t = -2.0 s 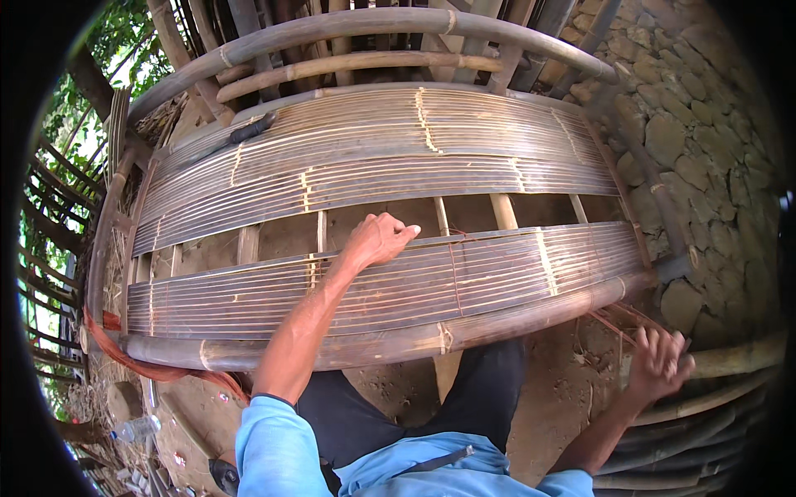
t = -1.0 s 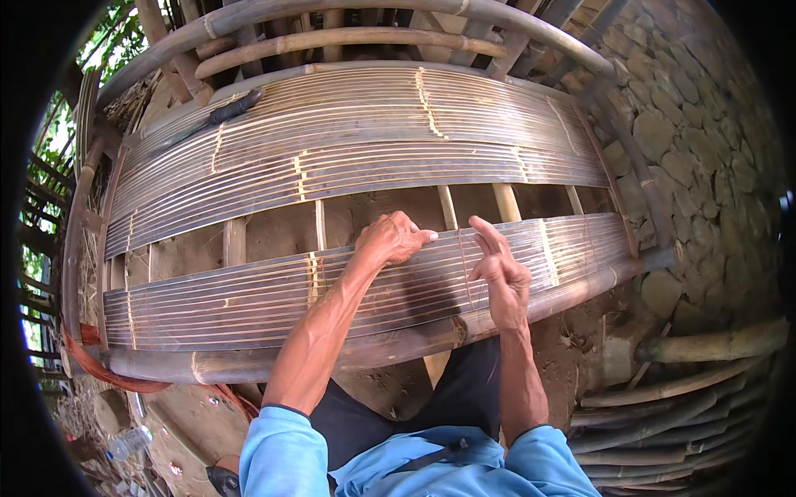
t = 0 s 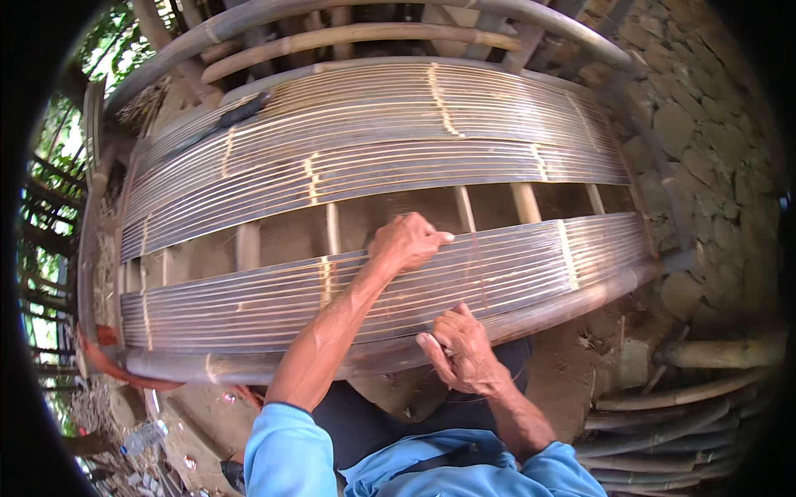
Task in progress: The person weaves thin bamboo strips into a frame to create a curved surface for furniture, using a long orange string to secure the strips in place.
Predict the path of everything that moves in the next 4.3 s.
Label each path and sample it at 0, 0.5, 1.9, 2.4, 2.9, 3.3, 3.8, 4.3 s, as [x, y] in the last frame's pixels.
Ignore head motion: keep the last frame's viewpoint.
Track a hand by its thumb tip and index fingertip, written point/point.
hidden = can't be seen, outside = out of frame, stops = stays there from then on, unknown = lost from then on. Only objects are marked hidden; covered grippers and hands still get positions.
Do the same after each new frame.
thin orange string: [325, 288] [325, 288] [325, 288] [321, 301] [311, 313] [344, 284] [348, 268] [309, 271]
left hand: [451, 239]/[437, 245] [320, 328]/[300, 345] unknown
right hand: [421, 338]/[442, 349] [494, 377]/[497, 367] unknown

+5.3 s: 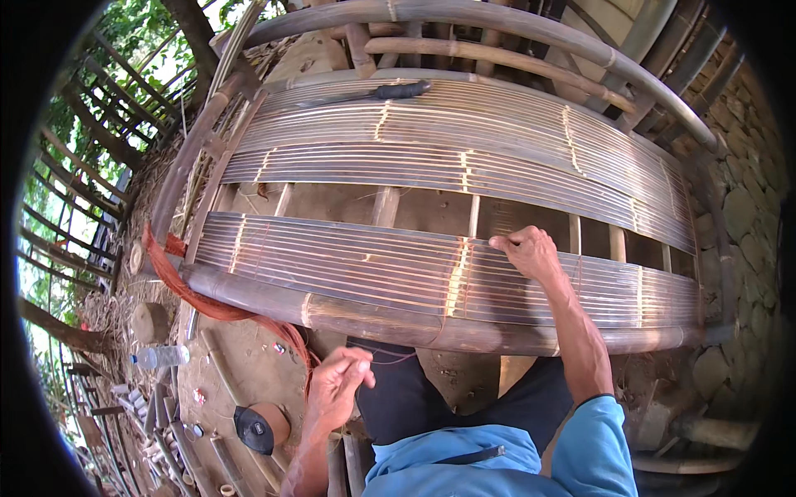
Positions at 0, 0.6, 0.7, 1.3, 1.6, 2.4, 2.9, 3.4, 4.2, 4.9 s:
thin orange string: [445, 321] [469, 266] [468, 270] [462, 290] [458, 301] [478, 273] stops
thin orange string: [261, 248] [261, 248] [261, 248] [261, 248] [249, 256] [221, 274] [263, 240] [292, 246] [240, 261] [271, 258]
left hand: [366, 364]/[374, 367] [445, 300]/[437, 301] [443, 298]/[437, 302] [462, 330]/[446, 351] [429, 351]/[424, 360] [202, 291]/[208, 297] [122, 241]/[123, 225] [276, 202]/[274, 191] [161, 374]/[171, 398] [245, 312]/[251, 318]
right hand: [490, 240]/[508, 254] [497, 237]/[514, 244] [503, 236]/[522, 245] [460, 277]/[463, 259] [446, 305]/[467, 300] [350, 243]/[352, 237] [312, 197]/[320, 194] [305, 208]/[307, 205] [312, 217]/[329, 221] [314, 217]/[338, 223]

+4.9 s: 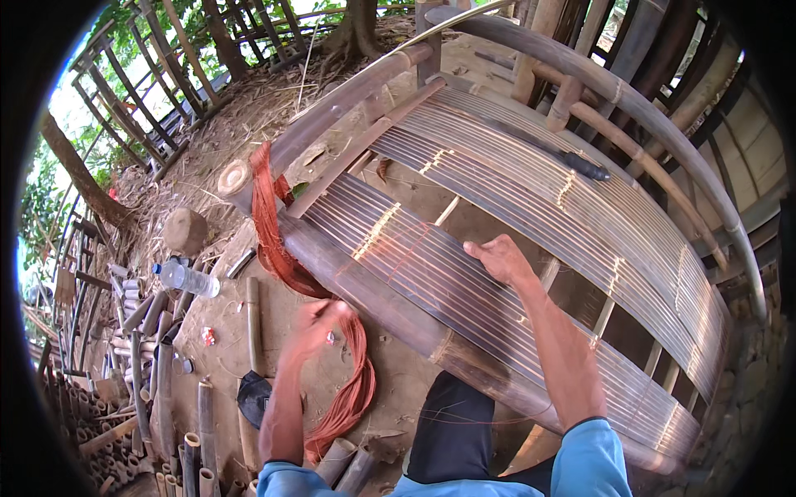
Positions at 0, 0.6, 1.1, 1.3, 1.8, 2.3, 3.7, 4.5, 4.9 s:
thin orange string: [396, 261] [382, 244] [404, 244] [404, 244] [404, 244] [404, 244] [403, 241] [400, 233] [415, 232]
thin bamboo strip: hidden [558, 263] [537, 246] [525, 255] [514, 261] [518, 274] [540, 301] [545, 295] [548, 295]
left hand: [337, 301]/[337, 309] [243, 232]/[251, 251] [274, 278]/[260, 270] [318, 268]/[303, 256] [372, 268]/[364, 261] [363, 261]/[356, 259] [413, 183]/[414, 172] [421, 199]/[425, 161] [393, 222]/[401, 185]
right hand: [462, 244]/[474, 258] [462, 253]/[473, 255] [578, 275]/[577, 276] [618, 301]/[617, 307] [602, 318]/[610, 313] [601, 330]/[606, 322] [447, 222]/[450, 218] [451, 213]/[447, 215] [455, 224]/[454, 222]

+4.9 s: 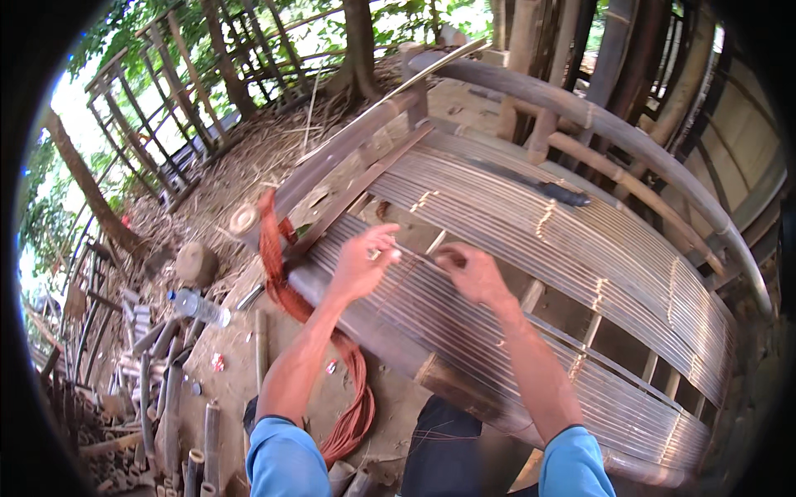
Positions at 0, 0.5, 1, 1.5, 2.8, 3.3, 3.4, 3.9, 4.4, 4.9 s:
thin orange string: [577, 368] [577, 368] [577, 368] [577, 368] [579, 390] [585, 381] [573, 376] [566, 367] [573, 369] [564, 381]
thin orange string: [410, 267] [372, 287] [390, 283] [398, 290] [406, 283] stops
thin bamboo strip: [535, 321] [516, 312] [511, 310] [524, 316] [569, 342] stops
left hand: [387, 258]/[394, 225] [262, 353]/[255, 351] [348, 320]/[331, 309] [325, 298]/[342, 313] [544, 417]/[530, 416] [458, 246]/[468, 234] [532, 276]/[539, 265] [567, 317]/[576, 304] [588, 353]/[602, 311] [375, 387]/[371, 386]
right hand: [444, 259]/[444, 257] [470, 276]/[483, 290] [467, 276]/[479, 290] [471, 275]/[484, 294] [607, 357]/[607, 367] [600, 340]/[596, 337] [591, 340]/[588, 332] [594, 341]/[589, 335] [601, 350]/[600, 348] [612, 347]/[612, 348]

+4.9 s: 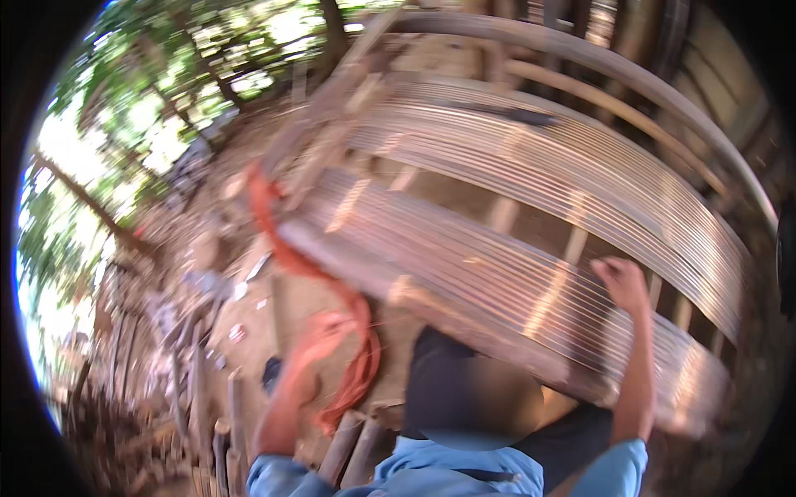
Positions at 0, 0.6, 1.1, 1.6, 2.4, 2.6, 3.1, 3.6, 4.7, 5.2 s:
thin orange string: [547, 304] [528, 313] [524, 311] [508, 323] [536, 295] [536, 295] [536, 295] [536, 295] [536, 295] hidden
left hand: [357, 325]/[355, 326] [454, 358]/[446, 350] [441, 369]/[421, 392] [423, 392]/[401, 403] [553, 352]/[549, 346] [575, 353]/[566, 356] [570, 356]/[560, 360] [569, 356]/[560, 360] [569, 350]/[559, 355] [588, 360]/[572, 363]
right hand: [596, 264]/[598, 267] [582, 277]/[587, 287] [570, 281]/[577, 277] [515, 315]/[528, 315] [647, 308]/[647, 311] [650, 311]/[649, 315] [650, 311]/[651, 314] [650, 309]/[651, 314] stops

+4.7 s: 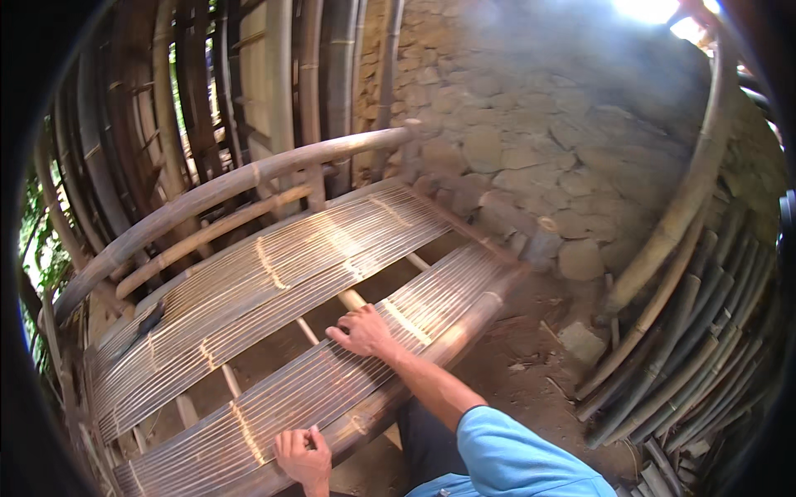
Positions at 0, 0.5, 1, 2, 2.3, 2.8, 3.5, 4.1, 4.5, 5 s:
thin orange string: [336, 385] hidden hidden hidden hidden hidden hidden hidden [323, 378] [327, 366]
left hand: [310, 431]/[307, 443] [311, 429]/[308, 441] [310, 427]/[305, 440] [312, 427]/[308, 442] [310, 427]/[308, 445] [312, 428]/[308, 444] [362, 400]/[342, 413] [362, 402]/[354, 411] [333, 404]/[332, 406] [124, 443]/[135, 452]
right hand: [328, 332]/[342, 332] [323, 333]/[339, 336] [323, 333]/[337, 335] [324, 335]/[341, 339] [324, 336]/[341, 341] [364, 134]/[437, 28] [381, 205]/[395, 189] [382, 332]/[389, 319] [392, 325]/[397, 320] [332, 319]/[333, 316]

